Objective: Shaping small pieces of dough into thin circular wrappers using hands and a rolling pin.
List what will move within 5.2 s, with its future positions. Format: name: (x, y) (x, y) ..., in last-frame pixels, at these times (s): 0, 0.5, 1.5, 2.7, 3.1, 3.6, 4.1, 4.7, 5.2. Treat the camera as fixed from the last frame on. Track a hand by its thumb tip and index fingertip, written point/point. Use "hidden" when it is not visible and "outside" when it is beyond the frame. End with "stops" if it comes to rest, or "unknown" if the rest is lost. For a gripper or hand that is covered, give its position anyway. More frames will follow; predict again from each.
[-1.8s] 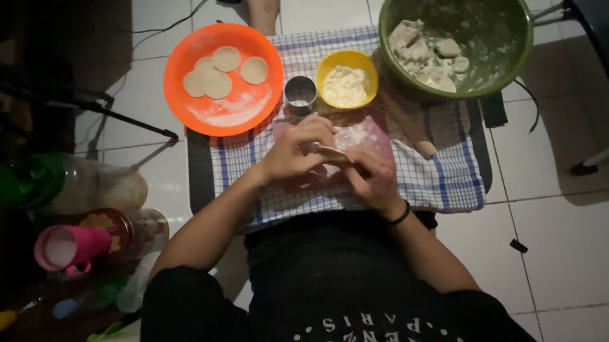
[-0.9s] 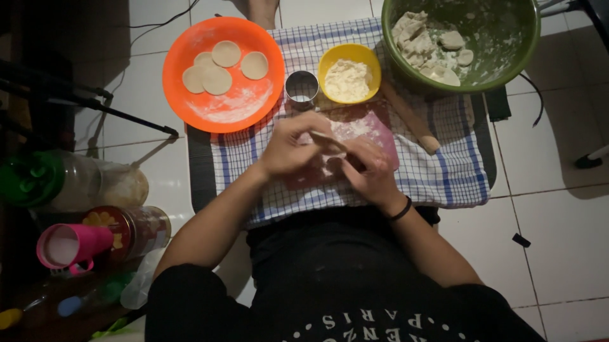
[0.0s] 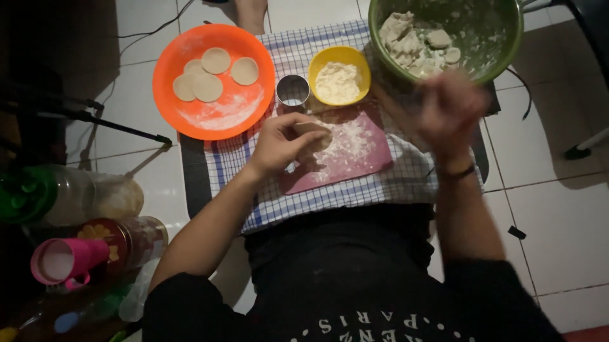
flat round dough piece: (313, 135) (314, 136) (315, 138) (315, 135) (309, 132) (309, 140) (318, 142) (324, 150) (331, 148)
left hand: (324, 136)/(321, 126) (321, 138)/(321, 132) (321, 140)/(321, 132) (320, 137)/(321, 133) (314, 132)/(315, 124) (318, 139)/(311, 139) (332, 141)/(327, 131) (327, 145)/(321, 145) (330, 154)/(328, 145)
right hand: (430, 76)/(432, 101) (448, 34)/(457, 43) (436, 45)/(458, 46) (450, 39)/(452, 34) (462, 31)/(462, 37) (350, 149)/(354, 128) (367, 131)/(366, 136) (334, 166)/(339, 139) (345, 152)/(344, 150)

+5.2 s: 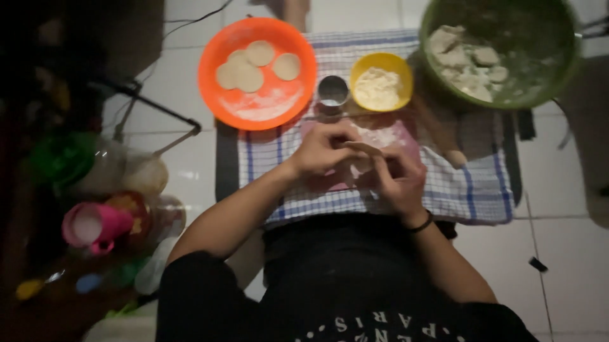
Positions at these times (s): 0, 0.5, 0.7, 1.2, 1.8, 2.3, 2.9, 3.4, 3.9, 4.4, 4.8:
flat round dough piece: (363, 149) (359, 157) (359, 154) (372, 143) (374, 147) (373, 158) (363, 156) (357, 150) (362, 150) stops
right hand: (376, 155)/(377, 153) (370, 162)/(367, 164) (371, 160)/(368, 161) (363, 157)/(372, 157) (370, 163)/(376, 171) (364, 169)/(370, 166) (363, 166)/(370, 163) (364, 161)/(371, 164) (371, 158)/(375, 160) (372, 160)/(374, 163) (373, 154)/(380, 144)

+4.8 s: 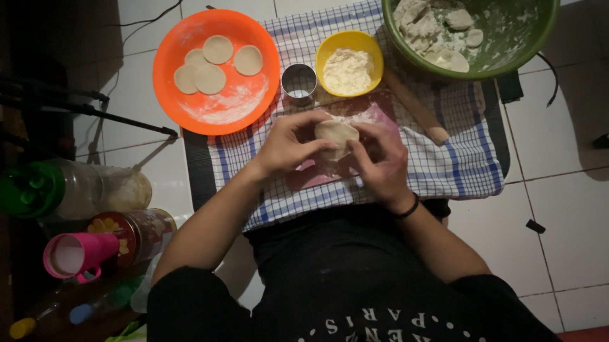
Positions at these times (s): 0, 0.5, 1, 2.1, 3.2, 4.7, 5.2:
left hand: (338, 149)/(336, 123) (333, 128)/(334, 119) (329, 161)/(333, 124) (311, 125)/(318, 114) stops
right hand: (347, 139)/(353, 128) (349, 133)/(350, 127) (367, 98)/(364, 90) (350, 63)/(346, 69) (348, 113)/(345, 119) (355, 106)/(343, 113) (342, 168)/(332, 151)

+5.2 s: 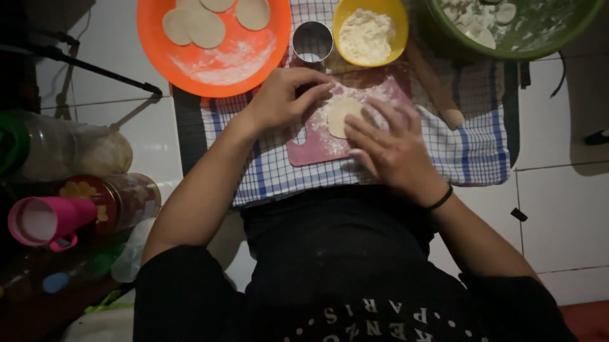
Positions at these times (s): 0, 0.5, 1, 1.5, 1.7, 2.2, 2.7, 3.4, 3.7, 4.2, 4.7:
left hand: (328, 92)/(333, 86) (327, 90)/(333, 86) (327, 90)/(333, 86) (328, 92)/(333, 88) (329, 96)/(332, 90) (332, 122)/(330, 114) (336, 135)/(330, 115) (334, 136)/(336, 106) (334, 136)/(335, 107) (336, 136)/(336, 110) (334, 137)/(343, 95)
right hand: (352, 146)/(343, 127) (345, 156)/(340, 132) (345, 157)/(340, 135) (340, 144)/(335, 122) (348, 153)/(343, 134) (356, 156)/(357, 121) (359, 160)/(359, 121) (358, 111)/(359, 110) (366, 111)/(372, 114) (358, 149)/(356, 128) (344, 152)/(343, 121)

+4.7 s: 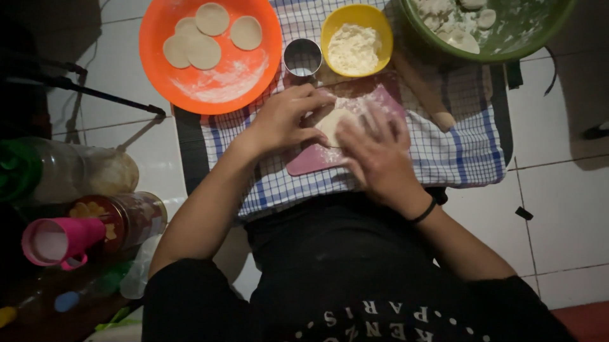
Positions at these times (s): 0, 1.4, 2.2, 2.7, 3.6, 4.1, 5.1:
flat round dough piece: (333, 126) (348, 135) (339, 134) stops
wooden rolling pin: (422, 90) (419, 84) (353, 126) (340, 144) (332, 117) (341, 147) (342, 152)
left hand: (328, 146)/(334, 105) (334, 137)/(336, 107) (316, 138)/(320, 117) (322, 165)/(320, 139) (324, 122)/(314, 91) (330, 180)/(323, 144) (325, 181)/(320, 150)
right hand: (338, 160)/(335, 130) (417, 105)/(428, 91) (415, 132)/(400, 111) (364, 156)/(361, 130) (339, 111)/(350, 86) (349, 181)/(355, 143) (357, 178)/(357, 149)

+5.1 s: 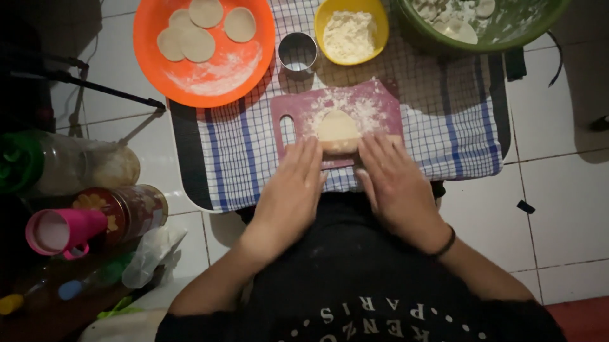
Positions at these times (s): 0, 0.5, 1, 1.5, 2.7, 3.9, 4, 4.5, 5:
flat round dough piece: (338, 129) (338, 129) (338, 129) (338, 129) (338, 129) (338, 129) (338, 129) (347, 120) (354, 121)
wooden rolling pin: (343, 145) (342, 149) (339, 115) (338, 100) (337, 113) (334, 88) (334, 91) (399, 78) (395, 80)
left hand: (325, 175)/(321, 144) (326, 179)/(320, 151) (330, 133)/(317, 99) (327, 99)/(312, 69) (330, 122)/(311, 85) (313, 101)/(310, 81) (313, 103)/(312, 86) (339, 148)/(339, 89) (356, 147)/(344, 89)
right hand: (358, 172)/(358, 142) (358, 181)/(359, 150) (352, 127)/(357, 96) (343, 91)/(354, 70) (347, 111)/(363, 75) (361, 95)/(355, 76) (361, 97)/(354, 75) (417, 104)/(420, 83) (411, 103)/(418, 87)

